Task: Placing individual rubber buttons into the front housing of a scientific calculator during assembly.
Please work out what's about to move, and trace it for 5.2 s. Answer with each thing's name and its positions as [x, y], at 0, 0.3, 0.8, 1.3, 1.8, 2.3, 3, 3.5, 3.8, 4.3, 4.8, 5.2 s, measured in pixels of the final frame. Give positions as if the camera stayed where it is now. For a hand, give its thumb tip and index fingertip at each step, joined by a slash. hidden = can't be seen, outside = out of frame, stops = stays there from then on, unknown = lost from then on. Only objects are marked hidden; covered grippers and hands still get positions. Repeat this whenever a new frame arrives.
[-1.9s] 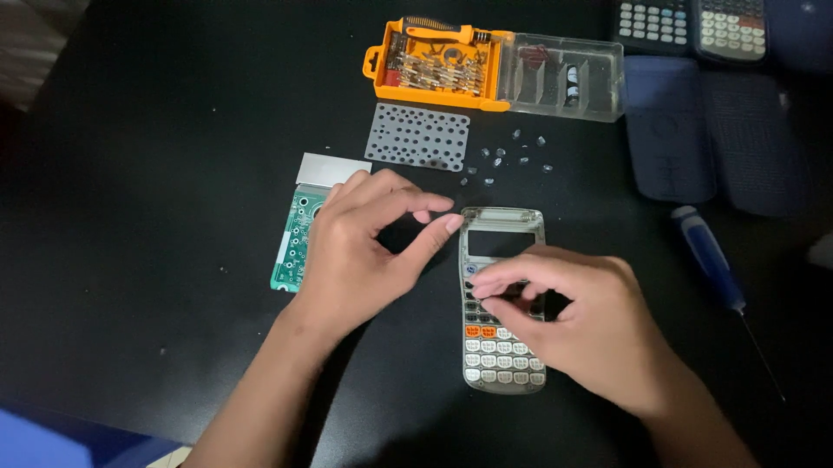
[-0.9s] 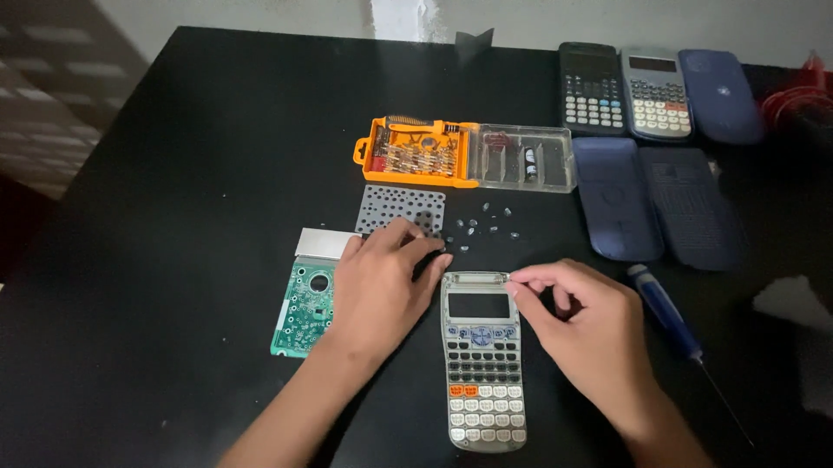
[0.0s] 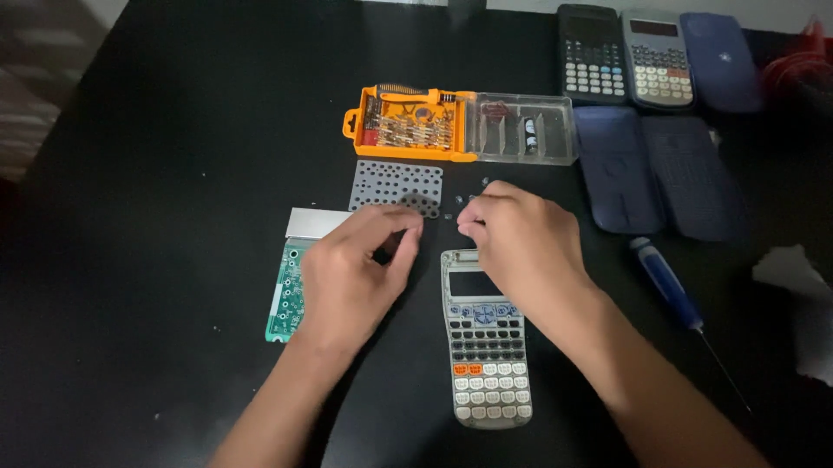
small black calculator button: [461, 225] [523, 230] [542, 306] [535, 308] [508, 331] [509, 329] stops
left hand: [414, 226]/[426, 218] [435, 242]/[448, 232] [461, 274]/[472, 253] [468, 281]/[458, 265] [470, 292]/[459, 272] [488, 313]/[473, 294] [498, 327]/[483, 306] [498, 325]/[484, 305] [500, 328]/[484, 308] [515, 342]/[496, 320] [484, 310]/[482, 294] [480, 300]/[479, 286]
right hand: [474, 224]/[467, 226] [533, 236]/[532, 225] [534, 319]/[539, 294] [537, 321]/[537, 298] [512, 342]/[508, 325] [514, 342]/[509, 322] [510, 333]/[510, 321] [512, 331]/[518, 312] [512, 328]/[524, 310] [527, 318]/[538, 298] [518, 321]/[530, 304] [499, 332]/[511, 315]

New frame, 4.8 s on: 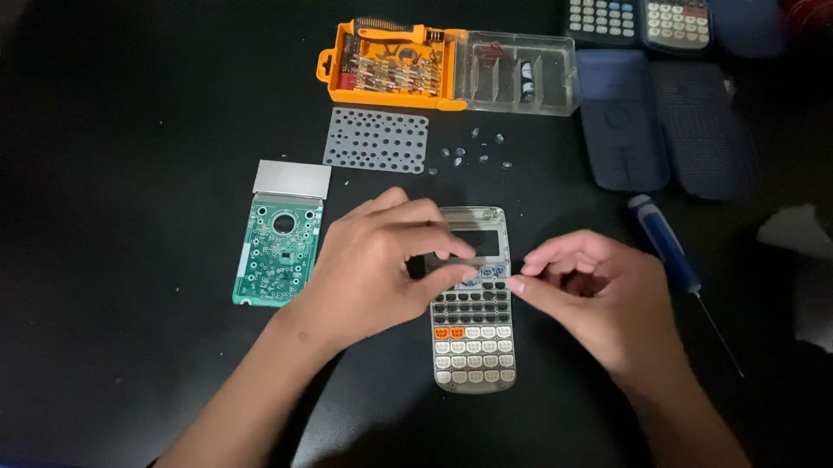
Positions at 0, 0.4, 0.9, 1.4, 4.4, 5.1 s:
left hand: [473, 275]/[471, 257] [469, 263]/[468, 249] [471, 267]/[470, 256] [445, 224]/[443, 221] unknown
right hand: [509, 286]/[523, 269] [489, 297]/[503, 280] [489, 296]/[503, 281] [511, 240]/[512, 232] [471, 308]/[478, 280] [478, 297]/[484, 284]

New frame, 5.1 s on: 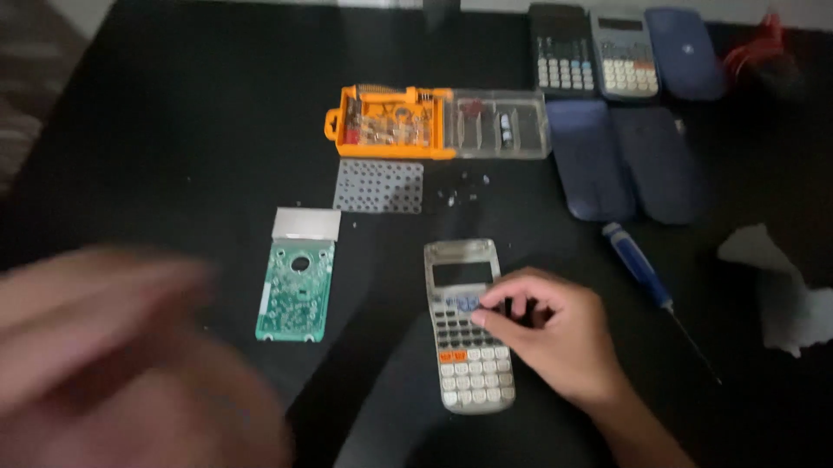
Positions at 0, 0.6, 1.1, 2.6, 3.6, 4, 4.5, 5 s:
small black calculator button: [429, 209] [430, 209] [450, 287] [458, 318] hidden hidden hidden hidden
left hand: [265, 303]/[263, 250] [427, 219]/[425, 198] [448, 289]/[446, 280] [464, 343]/[457, 318] [461, 329]/[453, 320] [462, 342]/[454, 313] [462, 336]/[456, 295] [461, 334]/[462, 269]
right hand: [475, 321]/[479, 308] [474, 312]/[482, 311] [486, 298]/[489, 301] [486, 300]/[487, 299] [485, 300]/[489, 299] [486, 301]/[489, 298] [490, 297]/[494, 294] [494, 207]/[498, 187]

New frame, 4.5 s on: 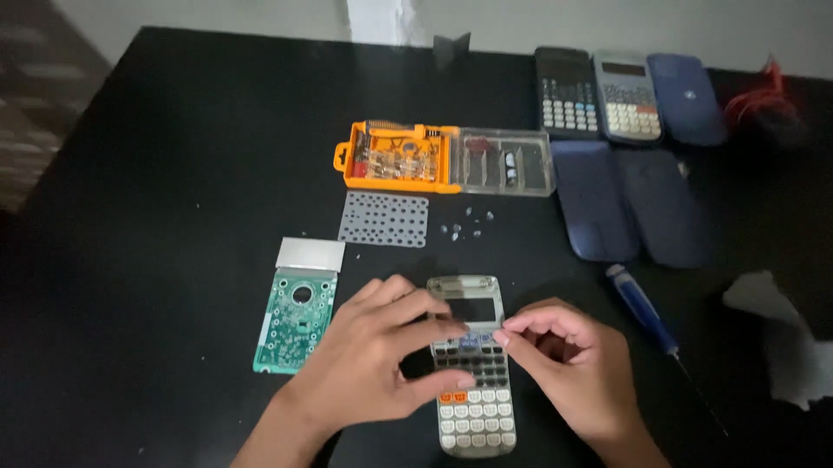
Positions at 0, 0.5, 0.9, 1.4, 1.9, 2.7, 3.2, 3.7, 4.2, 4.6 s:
small dark calculator button: [476, 233] [476, 233] [476, 233] [473, 236] [501, 283] [469, 328] [469, 328] [451, 352] stops
left hand: [473, 379]/[467, 335] [472, 377]/[474, 308] [476, 383]/[478, 305] [478, 384]/[478, 321] [460, 343]/[455, 297] [463, 337]/[464, 319] [472, 340]/[467, 324] [444, 365]/[447, 349] [449, 366]/[453, 351] [446, 355]/[454, 334]
right hand: [500, 335]/[503, 332] [505, 244]/[509, 224] [485, 250]/[484, 221] [477, 247]/[477, 228] [503, 292]/[503, 264] [480, 334]/[485, 313] [477, 331]/[480, 310] [515, 289]/[520, 271] [517, 286]/[522, 268] [519, 282]/[524, 268]

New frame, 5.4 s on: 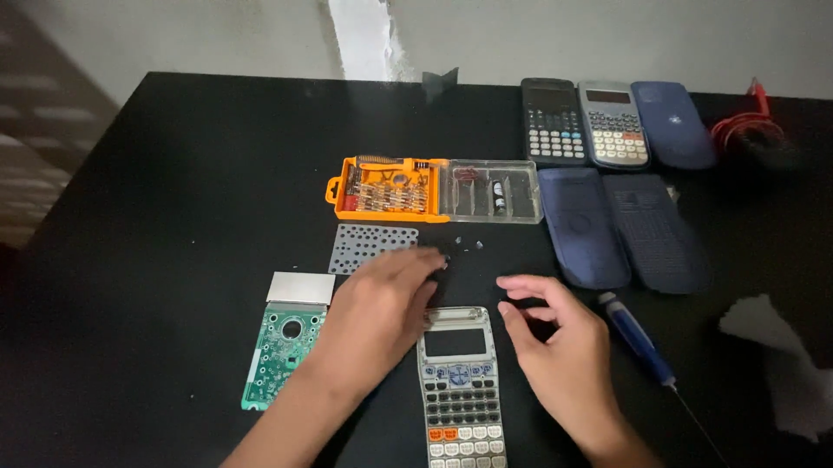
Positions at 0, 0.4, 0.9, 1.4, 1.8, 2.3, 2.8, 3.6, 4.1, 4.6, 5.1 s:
small dark calculator button: hidden hidden [454, 276] [484, 292] [482, 292] [497, 321] [450, 379] [429, 391] [432, 391] [431, 392] [432, 382]
left hand: [432, 287]/[443, 258] [443, 268]/[459, 259] [451, 279]/[461, 274] [472, 285]/[486, 285] [469, 275]/[476, 276] [451, 276]/[464, 280] [457, 270]/[466, 266] stops
right hand: [505, 310]/[501, 285] [508, 307]/[500, 288] [506, 305]/[496, 295] [492, 299]/[488, 283] [491, 297]/[485, 281] [489, 338]/[502, 317] [441, 395]/[448, 379] [423, 394]/[423, 386] [424, 395]/[424, 390] [422, 398]/[422, 391] [433, 383]/[430, 376]

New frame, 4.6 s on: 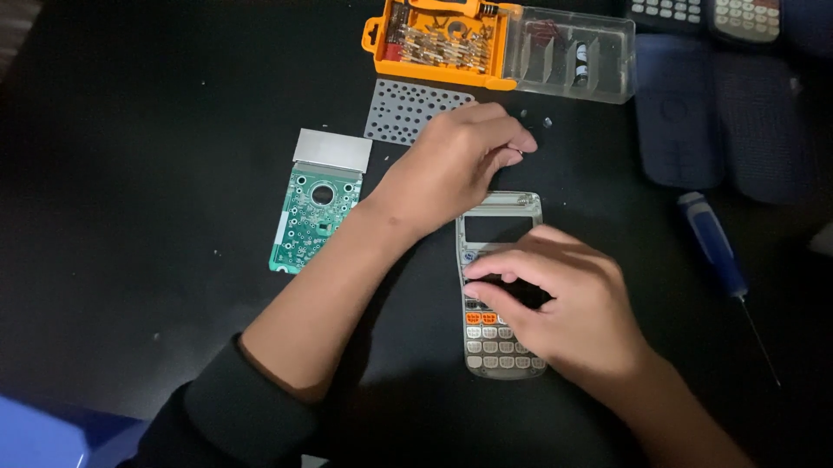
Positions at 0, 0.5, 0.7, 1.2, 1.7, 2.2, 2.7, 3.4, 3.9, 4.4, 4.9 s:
small gray calculator button: hidden hidden hidden hidden [544, 143] [579, 180] [581, 175] [568, 198] [567, 202] [566, 199] [534, 261]
left hand: [514, 151]/[530, 150] [513, 150]/[530, 151] [515, 151]/[530, 152] [516, 149]/[529, 152] [535, 147]/[551, 138] [569, 176]/[603, 146] [589, 177]/[621, 153] [505, 171]/[551, 111] [496, 176]/[539, 103] [507, 178]/[536, 125] [508, 172]/[534, 136]
right hand: [463, 284]/[466, 276] [478, 269]/[478, 261] [473, 270]/[474, 265] [471, 269]/[471, 268] [525, 229]/[522, 227] [581, 193]/[586, 163] [585, 197]/[594, 176] [568, 209]/[571, 191] [567, 213]/[568, 191] [563, 211]/[572, 187] [537, 269]/[531, 258]

